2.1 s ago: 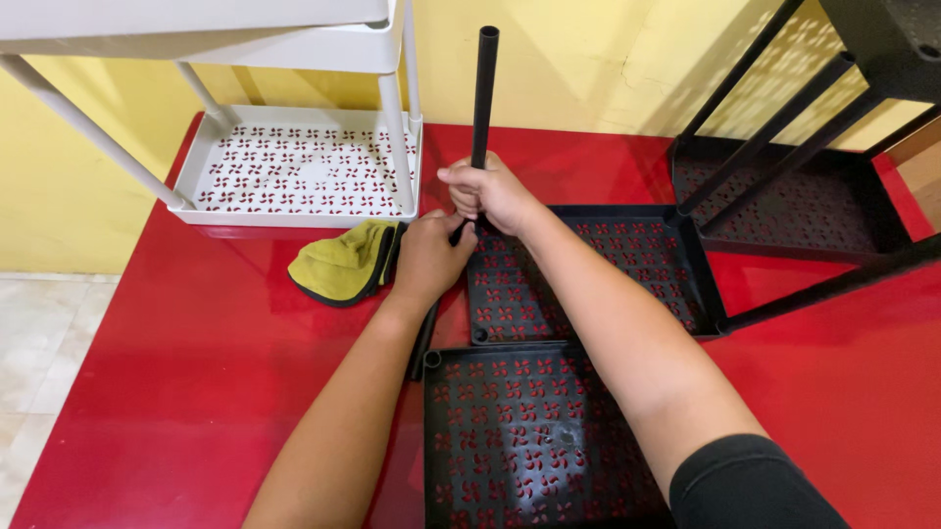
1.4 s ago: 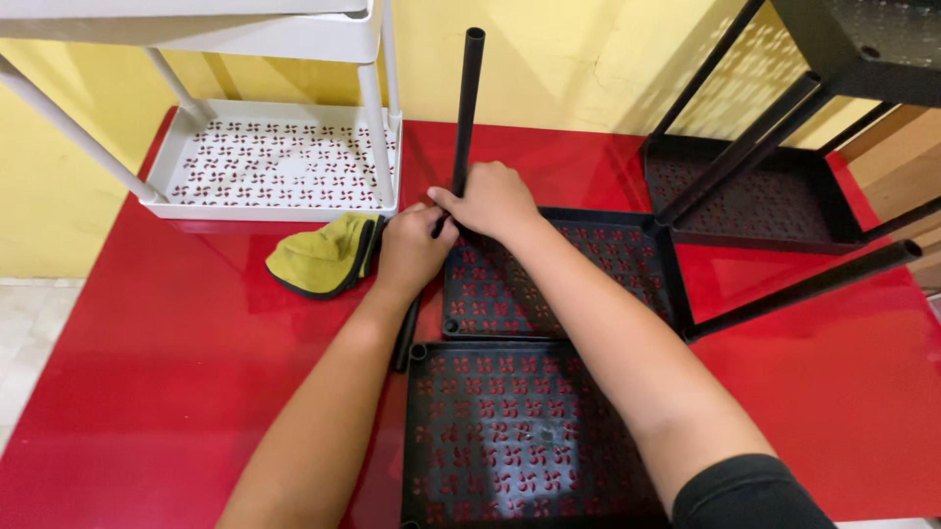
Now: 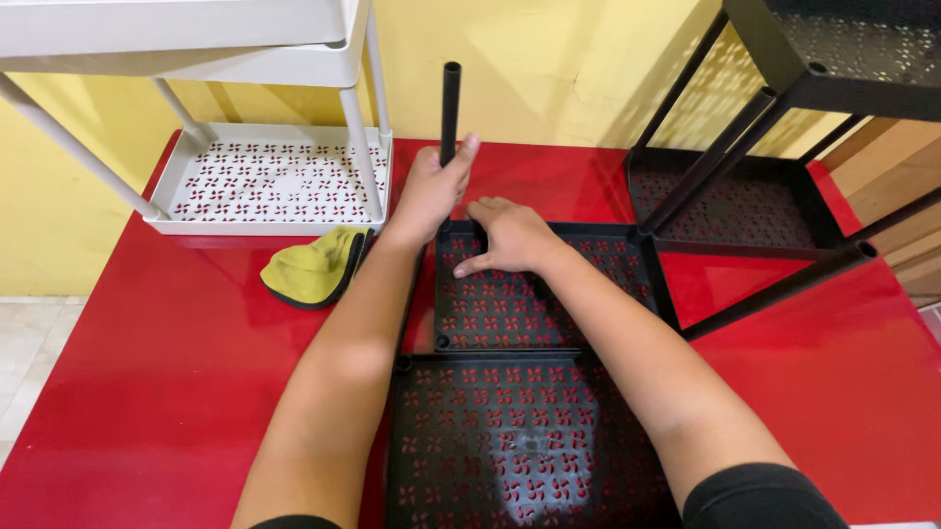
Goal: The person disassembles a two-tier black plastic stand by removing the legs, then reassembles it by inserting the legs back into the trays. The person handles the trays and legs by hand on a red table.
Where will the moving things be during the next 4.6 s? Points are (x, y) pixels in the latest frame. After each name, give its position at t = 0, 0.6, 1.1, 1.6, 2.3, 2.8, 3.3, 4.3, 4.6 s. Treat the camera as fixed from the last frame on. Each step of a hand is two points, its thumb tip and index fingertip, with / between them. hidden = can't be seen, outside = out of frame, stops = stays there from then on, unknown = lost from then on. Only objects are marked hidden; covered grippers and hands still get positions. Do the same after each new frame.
black plastic tube leg: (448, 144) (441, 133) (434, 135) (442, 141) (443, 143) (444, 142) (439, 142) (387, 290) (426, 291)
left hand: (470, 132)/(454, 177) (461, 118)/(457, 156) (444, 88)/(448, 140) (472, 127)/(457, 144) (461, 184)/(444, 170) (450, 186)/(446, 174) (455, 147)/(419, 147) (407, 281)/(374, 270) (475, 299)/(457, 289)
right hand: (459, 271)/(470, 215) (457, 267)/(470, 212) (456, 270)/(473, 213) (455, 270)/(470, 213) (457, 272)/(471, 216) (457, 273)/(473, 216) (456, 271)/(473, 216) (520, 244)/(512, 176) (774, 207)/(818, 184)

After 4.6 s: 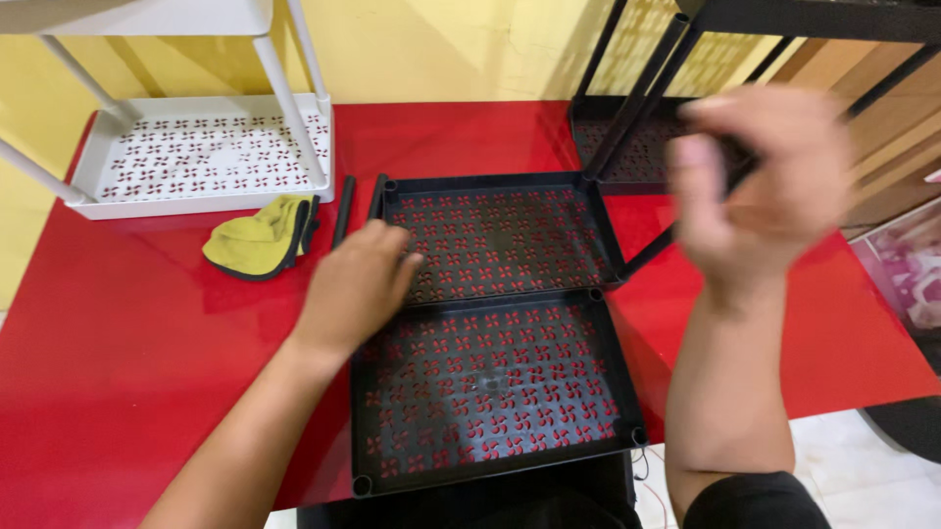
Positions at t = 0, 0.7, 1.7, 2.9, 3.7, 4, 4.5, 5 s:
black plastic tube leg: (669, 235) (697, 214) (675, 209) (680, 214) (679, 215) (677, 213) (683, 209) (682, 218)
left hand: (418, 261)/(399, 254) (488, 301)/(476, 293) (504, 313)/(501, 291) (569, 291)/(577, 274) (579, 294)/(576, 281) (575, 296)/(574, 282) stops
right hand: (681, 134)/(714, 103) (634, 272)/(631, 252) (626, 229)/(619, 241) (614, 238)/(632, 244) (614, 243)/(628, 256) (630, 223)/(634, 253) (623, 241)/(645, 255) (631, 225)/(626, 258)

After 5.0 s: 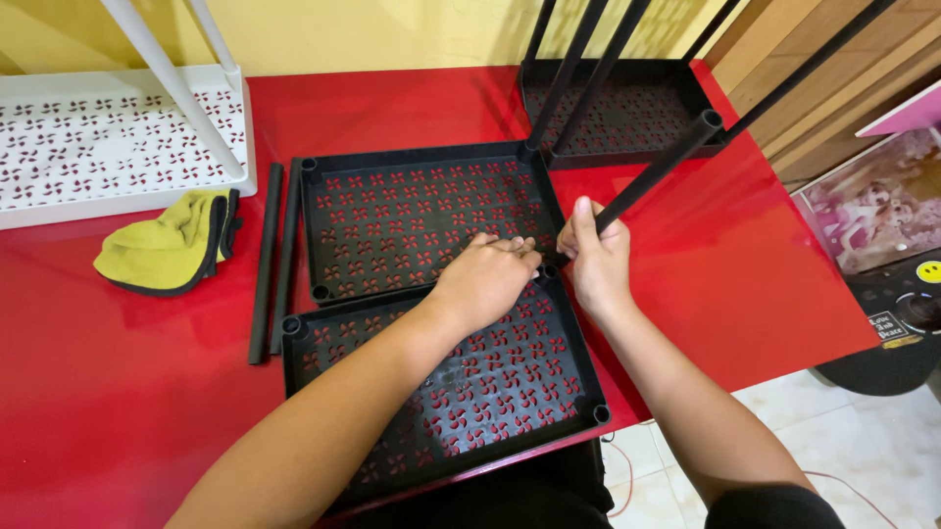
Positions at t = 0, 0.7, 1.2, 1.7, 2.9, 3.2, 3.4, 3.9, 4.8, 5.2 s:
black perforated tray: (429, 220) (429, 220) (429, 220) (429, 220) (429, 220) (429, 220) (429, 220) (429, 220) (424, 213) (448, 179)
black plastic tube leg: (635, 190) (641, 180) (638, 173) (646, 182) (777, 76) (613, 161) (606, 177) (609, 194) (647, 189) (647, 189)
black plastic tube leg: (568, 66) (568, 66) (568, 66) (568, 66) (568, 66) (568, 66) (568, 66) (587, 42) (591, 29) outside
left hand: (524, 273)/(528, 262) (530, 273)/(527, 259) (532, 271)/(530, 259) (533, 269)/(531, 258) (531, 269)/(529, 256) (538, 270)/(535, 253) (545, 248)/(534, 247) (567, 112)/(570, 96) (558, 93)/(549, 100) (588, 54)/(586, 48)
right hand: (583, 200)/(579, 235) (578, 206)/(585, 220) (570, 242)/(577, 239) (586, 248)/(574, 243) (696, 125)/(704, 166) (610, 174)/(601, 183) (600, 187)/(603, 190) (573, 203)/(570, 173) (542, 219)/(536, 177) (555, 195)/(564, 137)

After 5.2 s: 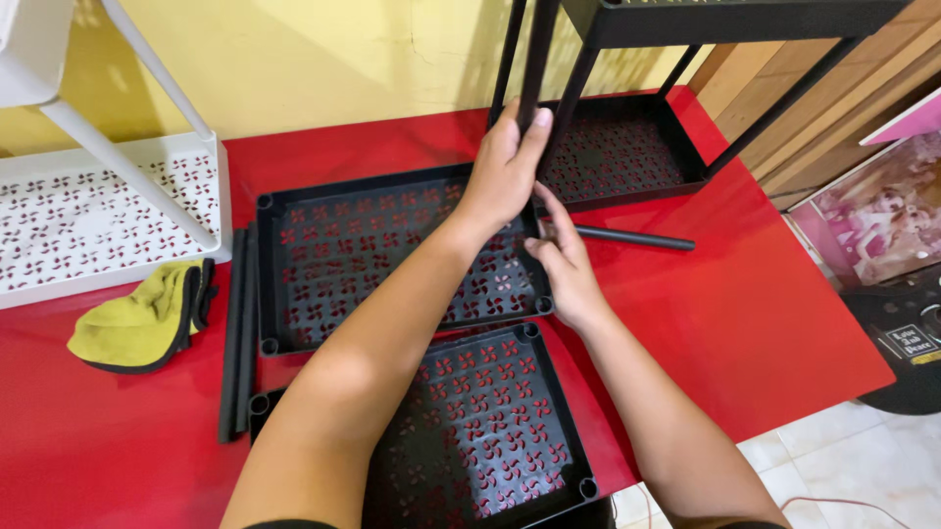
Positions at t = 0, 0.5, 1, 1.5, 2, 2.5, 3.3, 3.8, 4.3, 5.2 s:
black perforated tray: (400, 253) (450, 186) (416, 177) (432, 172) (448, 171) (435, 178) (426, 164) (448, 174) (423, 222) (416, 226)
black plastic tube leg: (247, 326) (247, 326) (247, 326) (247, 326) (247, 326) (247, 326) (247, 326) (247, 326) (247, 326) (227, 249)
black plastic tube leg: (232, 335) (232, 335) (232, 335) (232, 335) (232, 335) (232, 335) (232, 335) (232, 335) (232, 335) (211, 274)
black plastic tube leg: (617, 235) (617, 235) (617, 235) (617, 235) (617, 235) (617, 235) (617, 235) (617, 235) (617, 235) (569, 192)
black plastic tube leg: (532, 81) (516, 165) (339, 394) (292, 361) (292, 335) (318, 333) (272, 333) (206, 381) (186, 321) (182, 249)
left hand: (543, 112)/(545, 103) (609, 156)/(606, 121) (458, 300)/(434, 287) (479, 279)/(458, 272) (474, 277)/(456, 262) (474, 257)/(458, 271) (473, 266)/(447, 257) (376, 229)/(370, 201) (231, 283)/(196, 272) (266, 227)/(250, 203)
right hand: (528, 246)/(534, 186) (563, 242)/(616, 177) (515, 268)/(541, 238) (472, 290)/(526, 230) (461, 295)/(520, 222) (452, 303)/(502, 233) (460, 293)/(512, 217) (486, 264)/(562, 191) (529, 248)/(543, 242) (566, 209)/(570, 187)

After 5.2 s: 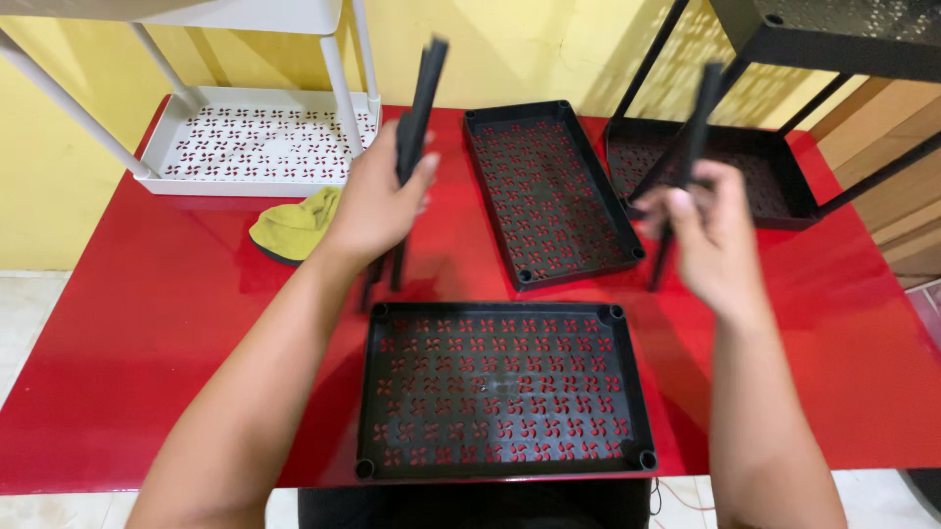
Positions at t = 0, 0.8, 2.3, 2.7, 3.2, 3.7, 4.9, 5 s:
black perforated tray: (550, 193) (550, 193) (550, 193) (550, 193) (550, 193) (550, 193) (550, 193) (528, 185)
black perforated tray: (503, 389) (503, 389) (511, 384) (503, 384) (497, 342) (550, 216) (526, 176) (520, 181)
black plastic tube leg: (409, 169) (599, 142) (737, 258) (712, 273) (714, 267) (742, 288) stops
black plastic tube leg: (397, 184) (570, 173) (722, 263) (697, 278) (694, 274) (710, 291) stops
black plastic tube leg: (684, 176) (610, 160) (727, 273) (699, 291) (689, 282) (715, 321) stops
black plastic tube leg: (409, 147) (554, 150) (733, 267) (706, 277) (697, 269) (719, 294) stops
left hand: (433, 162)/(423, 143) (595, 171)/(615, 132) (569, 337)/(571, 301) (548, 307)/(546, 298) (510, 246)/(499, 234) (464, 157)/(450, 157) (468, 183)/(446, 153) (463, 188)/(441, 159)
right hand: (678, 191)/(685, 173) (551, 207)/(589, 139) (733, 298)/(752, 298) (716, 315)/(733, 292) (693, 302)/(716, 254) (652, 289)/(656, 229) (604, 266)/(602, 237) (601, 265)/(600, 238)

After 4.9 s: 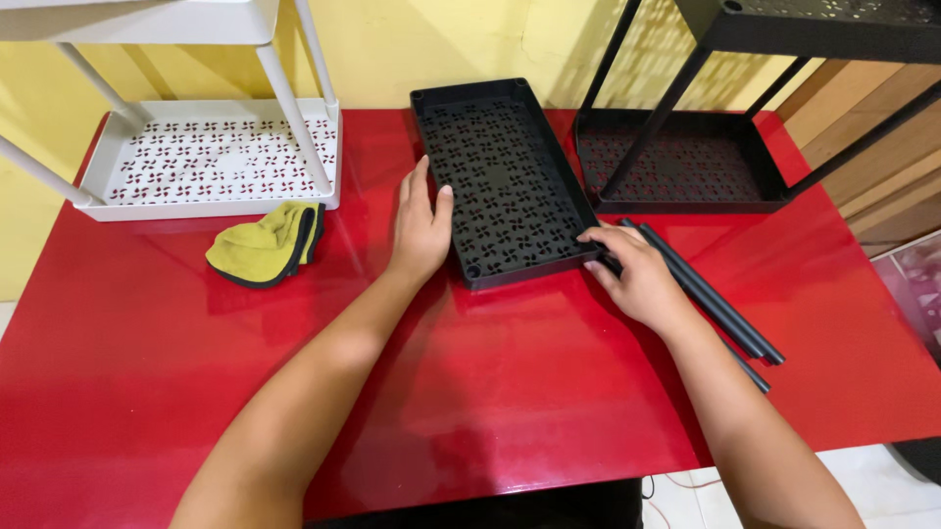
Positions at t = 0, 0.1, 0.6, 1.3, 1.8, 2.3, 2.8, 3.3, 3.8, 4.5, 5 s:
black perforated tray: (503, 191) (503, 192) (495, 184) (497, 183) (489, 186) (470, 195) (467, 181) (474, 164) (473, 160) (460, 152) (463, 137)
black perforated tray: (503, 179) (497, 184) (493, 174) (496, 172) (487, 177) (467, 183) (468, 165) (476, 148) (475, 140) (460, 127) (465, 120)
left hand: (445, 188)/(421, 157) (440, 193)/(416, 164) (432, 178)/(420, 150) (426, 172)/(416, 151) (419, 187)/(412, 169) (432, 226)/(397, 206) (502, 249)/(451, 216) (509, 258)/(467, 211) (404, 208)/(379, 180) (399, 209)/(345, 168) (403, 208)/(369, 166)
right hand: (589, 267)/(585, 237) (586, 266)/(583, 238) (567, 271)/(571, 241) (563, 270)/(566, 234) (558, 267)/(562, 236) (570, 242)/(595, 194) (572, 194)/(594, 158) (554, 228)/(554, 201) (560, 205)/(565, 196) (544, 197)/(562, 142) (567, 185)/(586, 130)

